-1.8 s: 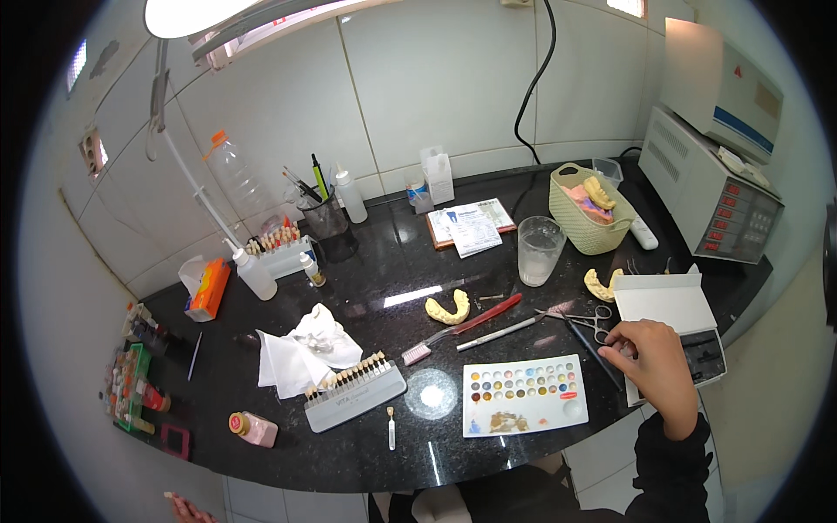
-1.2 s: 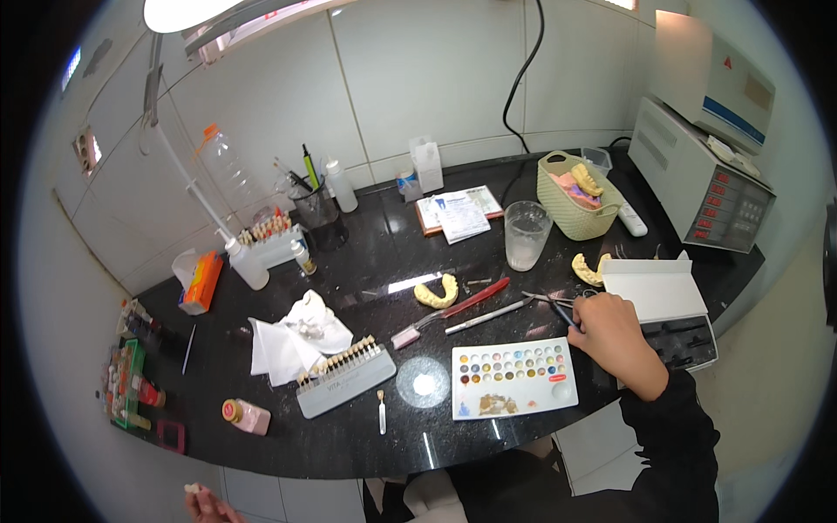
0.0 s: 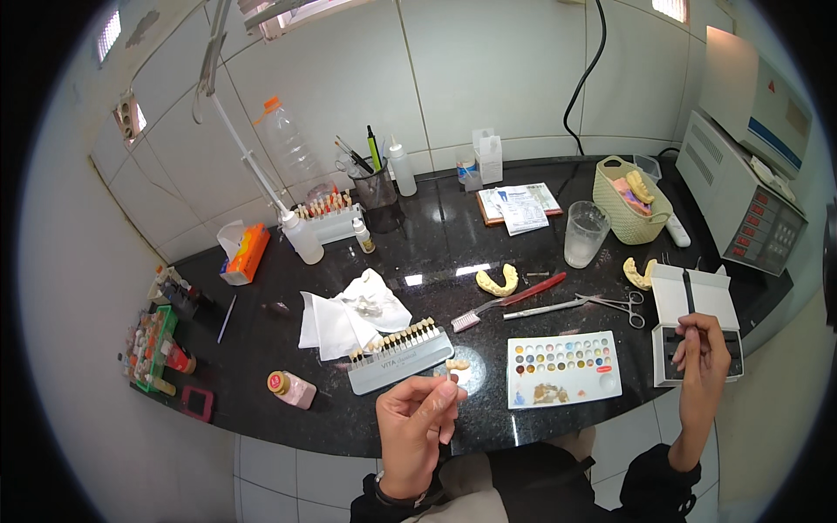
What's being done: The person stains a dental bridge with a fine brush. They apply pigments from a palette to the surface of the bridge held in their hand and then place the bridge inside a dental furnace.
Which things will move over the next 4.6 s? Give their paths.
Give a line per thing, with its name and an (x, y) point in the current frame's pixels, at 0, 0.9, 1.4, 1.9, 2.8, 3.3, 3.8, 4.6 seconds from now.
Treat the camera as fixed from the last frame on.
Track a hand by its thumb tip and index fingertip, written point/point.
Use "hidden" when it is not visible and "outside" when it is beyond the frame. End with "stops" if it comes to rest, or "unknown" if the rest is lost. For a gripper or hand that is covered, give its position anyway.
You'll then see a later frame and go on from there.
black fine-tipped brush: (692, 318) (693, 350) (690, 360) (600, 375) (573, 383) stops
ivory dental bridge on a peg: (456, 365) (471, 348) (496, 342) (510, 340) stops
left hand: (444, 387)/(450, 380) (458, 367)/(467, 363) (482, 365)/(489, 361) (488, 369)/(500, 360) unknown
right hand: (693, 330)/(684, 326) (712, 356)/(701, 348) (707, 361)/(697, 339) (596, 377)/(598, 358) (551, 388)/(576, 367) stops

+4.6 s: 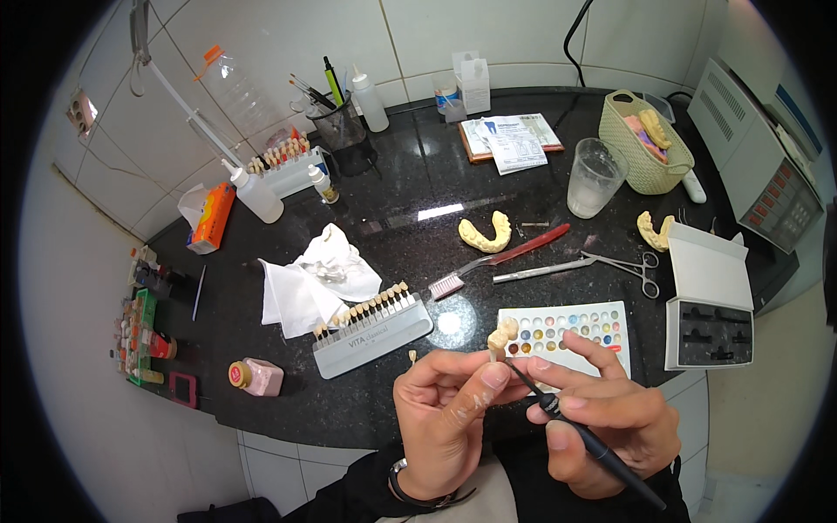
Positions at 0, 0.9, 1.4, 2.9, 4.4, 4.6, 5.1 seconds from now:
black fine-tipped brush: (579, 429) (569, 427) (561, 431) (554, 447) (653, 405) (664, 409) (694, 414)
ivory dental bridge on a peg: (502, 335) (486, 334) (481, 334) (480, 338) (456, 327) (446, 313) (482, 422)
left hand: (484, 376)/(482, 357) (485, 375)/(471, 361) (482, 371)/(467, 361) (482, 367)/(466, 362) (468, 360)/(460, 349) (456, 349)/(449, 338) (464, 422)/(462, 406)
right hand: (545, 427)/(583, 398) (538, 429)/(584, 405) (528, 433)/(573, 408) (523, 452)/(559, 426) (650, 390)/(663, 371) (666, 389)/(672, 373) (696, 372)/(697, 365)

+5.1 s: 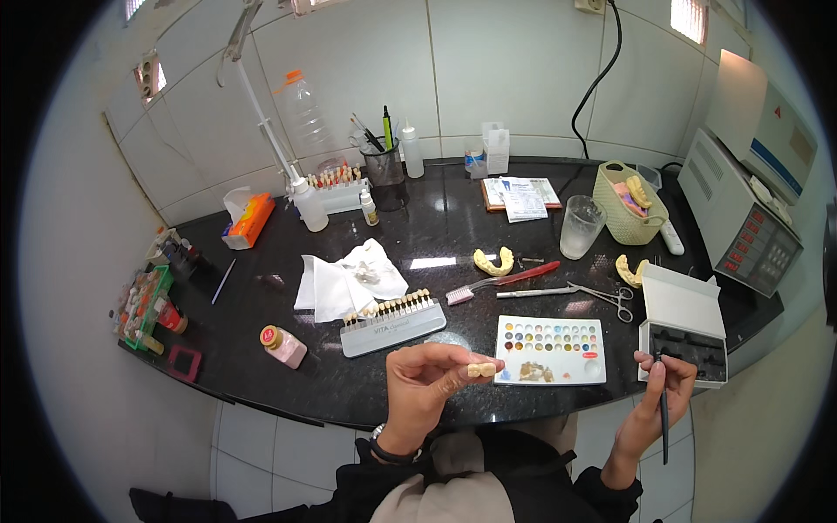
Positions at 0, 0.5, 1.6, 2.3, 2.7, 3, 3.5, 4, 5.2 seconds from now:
black fine-tipped brush: (663, 401) (647, 395) (618, 344) (617, 321) (617, 321) (617, 321) (617, 321) (617, 321) hidden
ivory dental bridge on a peg: (481, 370) (467, 393) (459, 373) (487, 366) (601, 425) (660, 424) (734, 369) (784, 328) (806, 224)
left hand: (468, 366)/(466, 359) (457, 393)/(461, 384) (452, 369)/(451, 364) (481, 377)/(483, 370) (598, 427)/(592, 421) (655, 428)/(648, 429) (732, 375)/(726, 381) (784, 329)/(781, 334) (809, 231)/(805, 230)
right hand: (659, 363)/(660, 359) (639, 357)/(642, 349) (627, 330)/(620, 309) (655, 342)/(660, 315) (682, 449)/(688, 442) (665, 468)/(669, 462) (721, 434)/(725, 430) (780, 394)/(776, 395) (822, 259)/(818, 258)

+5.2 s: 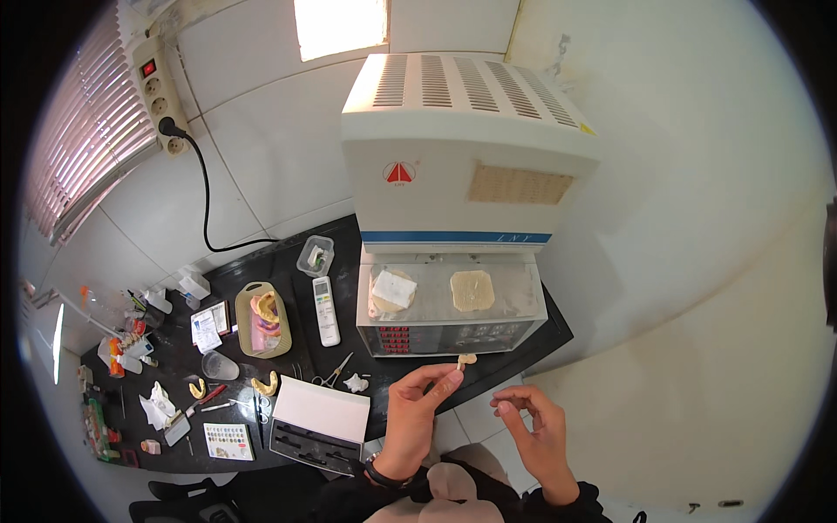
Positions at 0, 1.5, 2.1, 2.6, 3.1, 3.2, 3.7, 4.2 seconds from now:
ivory dental bridge on a peg: (467, 358) (467, 283) (465, 285) (472, 287) stops
left hand: (457, 379)/(458, 369) (465, 295)/(457, 290) (464, 300)/(455, 294) (471, 300)/(463, 292) stops
right hand: (502, 408)/(502, 398) (530, 319)/(530, 305) (499, 315)/(490, 303) stops

